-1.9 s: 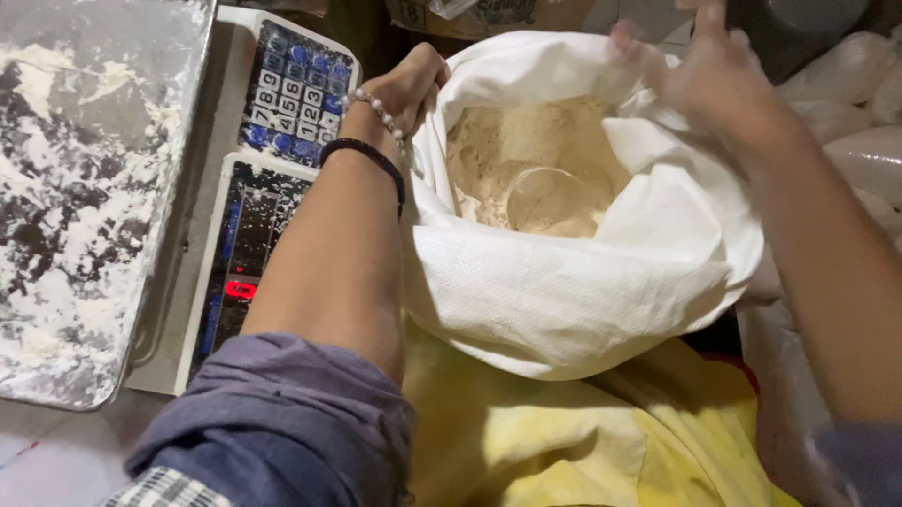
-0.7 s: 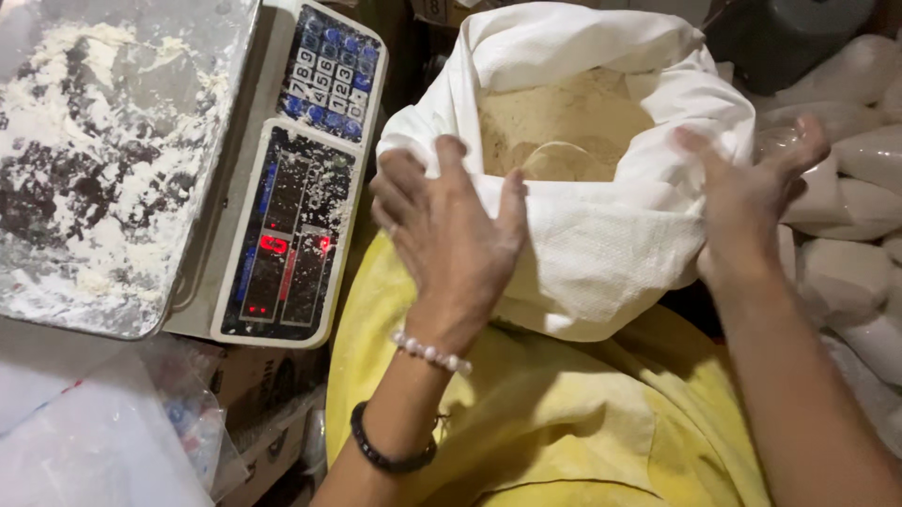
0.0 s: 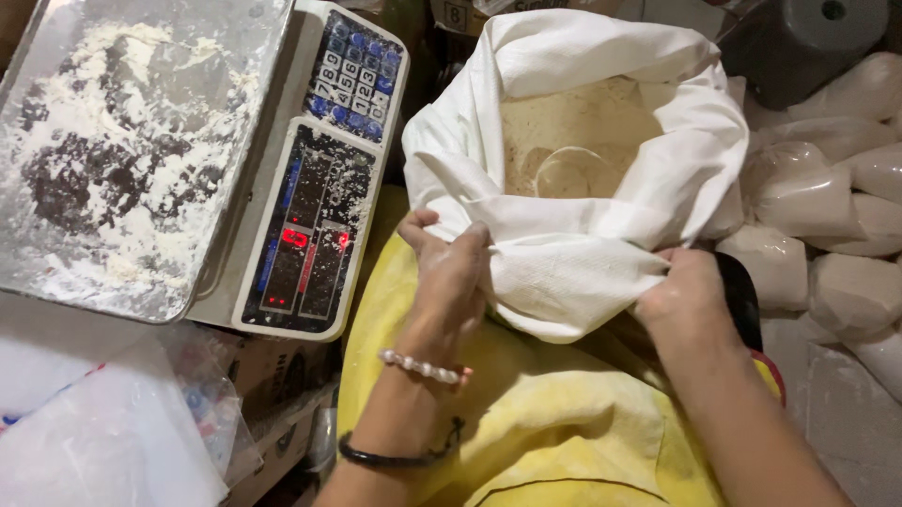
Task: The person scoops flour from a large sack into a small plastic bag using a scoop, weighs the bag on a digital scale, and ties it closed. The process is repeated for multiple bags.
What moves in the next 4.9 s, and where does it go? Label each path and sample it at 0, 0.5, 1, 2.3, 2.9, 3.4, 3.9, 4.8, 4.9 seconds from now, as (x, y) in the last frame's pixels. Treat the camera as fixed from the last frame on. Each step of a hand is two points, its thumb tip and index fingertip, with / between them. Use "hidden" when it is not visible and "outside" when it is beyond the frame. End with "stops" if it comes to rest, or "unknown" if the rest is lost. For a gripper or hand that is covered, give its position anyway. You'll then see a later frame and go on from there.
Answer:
large white flour sack: (575, 176) (568, 173) (575, 171) (571, 162) (570, 165) (565, 158) (574, 163) (570, 168) (566, 165)
left hand: (485, 226)/(437, 209) (457, 245)/(478, 218) (428, 195)/(418, 200) (420, 189)/(430, 185) (422, 192)/(435, 179) (420, 164)/(373, 146) (450, 65)/(447, 69) (472, 36)/(429, 5) (489, 55)/(458, 20)
right hand: (663, 238)/(642, 216) (659, 226)/(639, 208) (683, 212)/(740, 170) (536, 268)/(539, 268) (537, 294)/(536, 279) (529, 304)/(526, 259) (580, 67)/(577, 65) outside (554, 27)/(576, 10)

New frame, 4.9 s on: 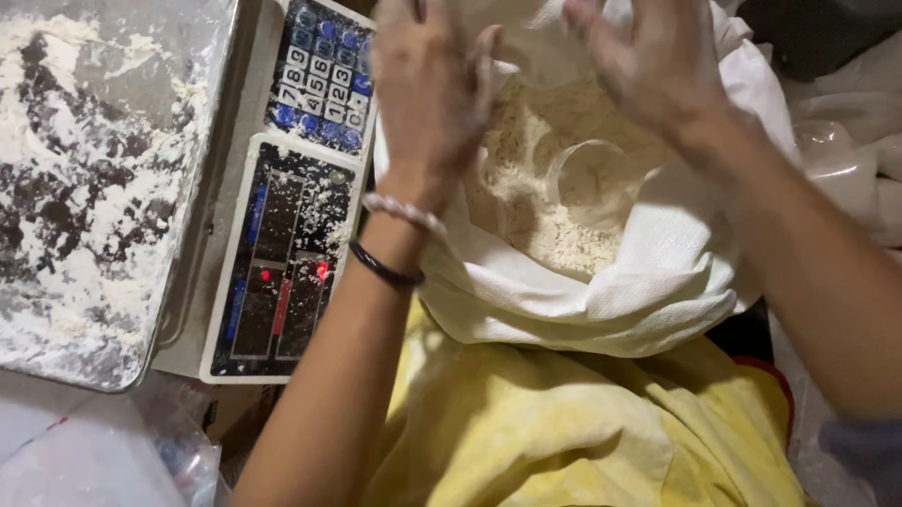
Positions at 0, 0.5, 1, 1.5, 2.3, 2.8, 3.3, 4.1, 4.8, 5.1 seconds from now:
large white flour sack: (581, 176) (582, 172) (583, 176) (582, 192) (563, 204) stops
left hand: (489, 48)/(451, 7) (552, 193)/(536, 19) (499, 244)/(503, 88) (502, 218)/(497, 58) (514, 285)/(506, 228) (458, 366)/(437, 318) (245, 488)/(220, 433) outside outside outside
right hand: (568, 17)/outside (618, 252)/(617, 75) (643, 268)/(603, 121) (645, 295)/(613, 153) (550, 321)/(549, 248) (461, 413)/(443, 346) outside/(186, 498) outside outside/(169, 465) outside

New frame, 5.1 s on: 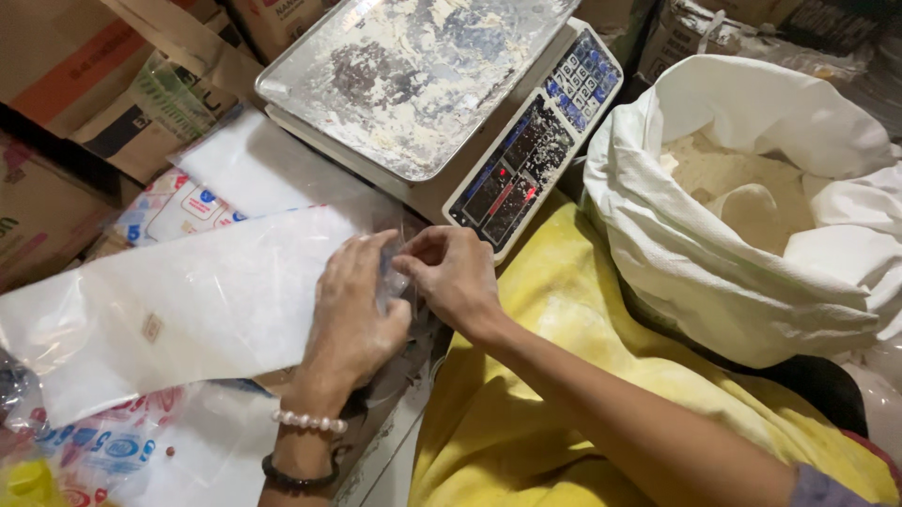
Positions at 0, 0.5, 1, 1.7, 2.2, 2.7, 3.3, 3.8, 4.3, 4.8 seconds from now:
small clear plastic bag: (233, 299) (410, 224) (653, 108) (853, 202) outside outside outside outside (893, 171) (880, 159)
left hand: (393, 307)/(388, 235) (380, 254)/(373, 223) (455, 228)/(453, 212) (634, 260)/(630, 278) (781, 239)/(767, 256) (851, 187)/(789, 225) (847, 211)/(811, 222) (852, 223)/(816, 212) (766, 127)/(745, 134) (738, 162)/(729, 157)
right hand: (399, 260)/(403, 252) (481, 149)/(473, 169) (842, 38)/(791, 46) outside outside (846, 228)/(870, 200) (870, 203)/(880, 200) (873, 189)/(899, 182) (843, 218)/(868, 194) outside

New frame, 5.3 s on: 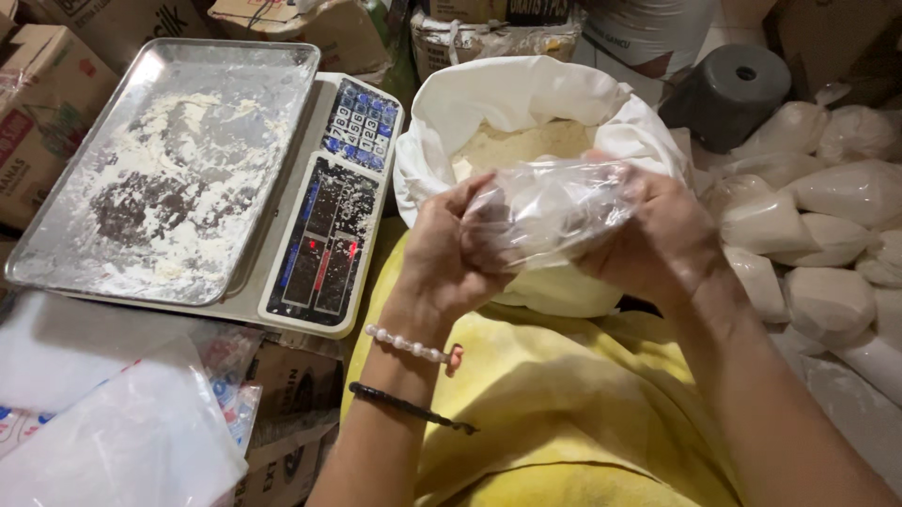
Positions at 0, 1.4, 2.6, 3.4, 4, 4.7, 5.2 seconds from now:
clear plastic scoop: hidden hidden (559, 184) (571, 191) (569, 186) (566, 179) (520, 196)
small clear plastic bag: (547, 211) (565, 140) (488, 121) (486, 118) (483, 119) (512, 110) (501, 92)
left hand: (484, 169)/(459, 211) (514, 155)/(577, 104) (423, 131)/(438, 99) (421, 130)/(434, 94) (415, 131)/(428, 93) (451, 98)/(443, 57) (443, 84)/(439, 55)
right hand: (604, 166)/(558, 162) (580, 155)/(611, 118) (583, 181)/(588, 175) (562, 195)/(573, 190) (545, 130)/(587, 95) (530, 201)/(574, 163) (481, 208)/(513, 169)

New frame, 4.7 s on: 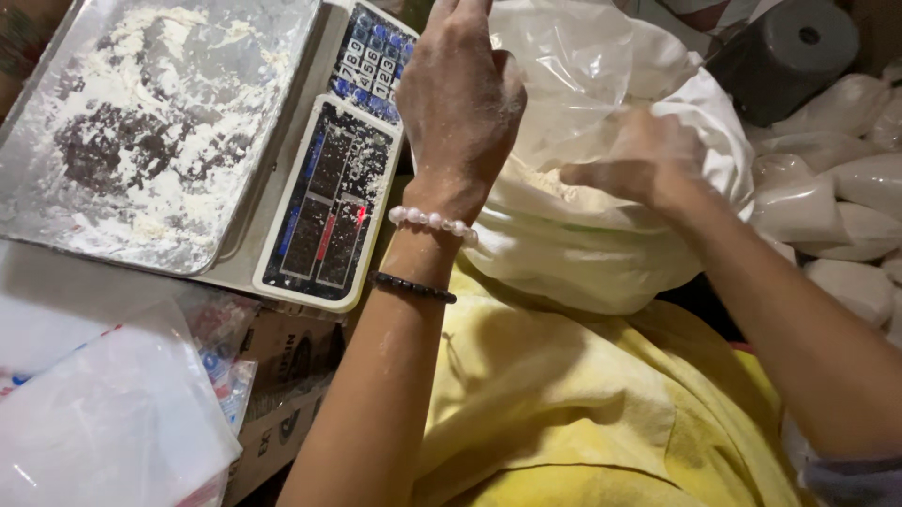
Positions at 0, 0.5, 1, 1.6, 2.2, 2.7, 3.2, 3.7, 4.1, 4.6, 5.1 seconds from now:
clear plastic scoop: (606, 158) (552, 175) (566, 154) (634, 107) (703, 52) (694, 59) (650, 80) (617, 78) (594, 66) (581, 56) outside
small clear plastic bag: (567, 77) (558, 54) (548, 27) (570, 72) (577, 133) (587, 144) (581, 149) (573, 143) (566, 133) (549, 121) (530, 124)
left hand: (493, 55)/outside (486, 37)/outside outside/(462, 15) (486, 63)/outside (527, 118)/(532, 105) (534, 120)/(538, 88) (551, 131)/(554, 131) (560, 126)/(555, 90) (549, 121)/(535, 65) (517, 125)/(507, 64) (498, 125)/(484, 68)
right hand: (564, 183)/(617, 140) (509, 188)/(547, 143) (588, 121)/(588, 132) (677, 72)/(674, 94) (776, 2)/(768, 33) outside/(744, 2) (645, 60)/outside (569, 73)/outside (561, 68)/outside (547, 31)/outside (650, 14)/outside

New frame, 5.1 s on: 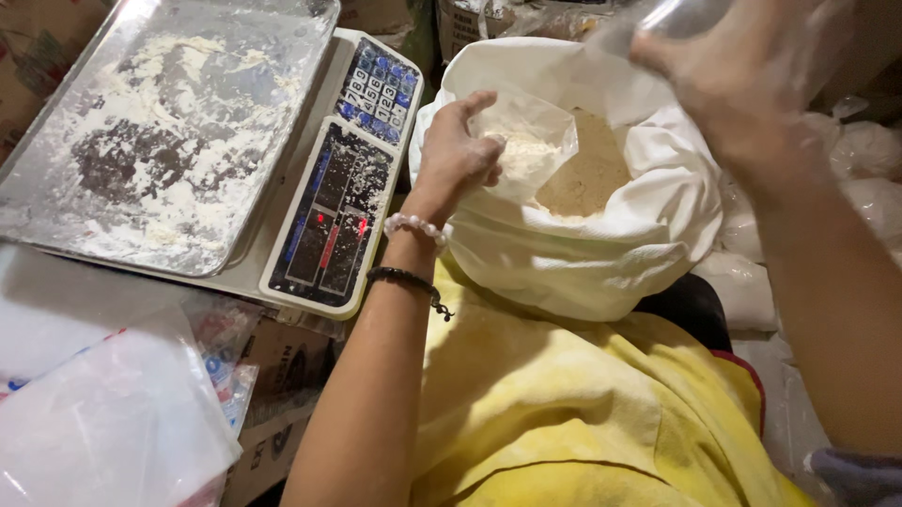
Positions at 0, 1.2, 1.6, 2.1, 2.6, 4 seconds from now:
clear plastic scoop: (669, 28) (597, 159) (594, 150) (588, 164) (589, 188) (679, 75)
small clear plastic bag: (526, 144) (535, 139) (535, 131) (537, 140) (534, 135) (545, 131)
left hand: (496, 143)/(483, 92) (494, 106)/(486, 43) (491, 130)/(488, 67) (488, 130)/(487, 69) (487, 133)/(487, 75) (504, 129)/(506, 57)
right hand: (631, 48)/outside (589, 58)/(583, 74) (558, 200)/(573, 135) (573, 189)/(586, 131) (563, 190)/(597, 165) (775, 28)/(774, 36)

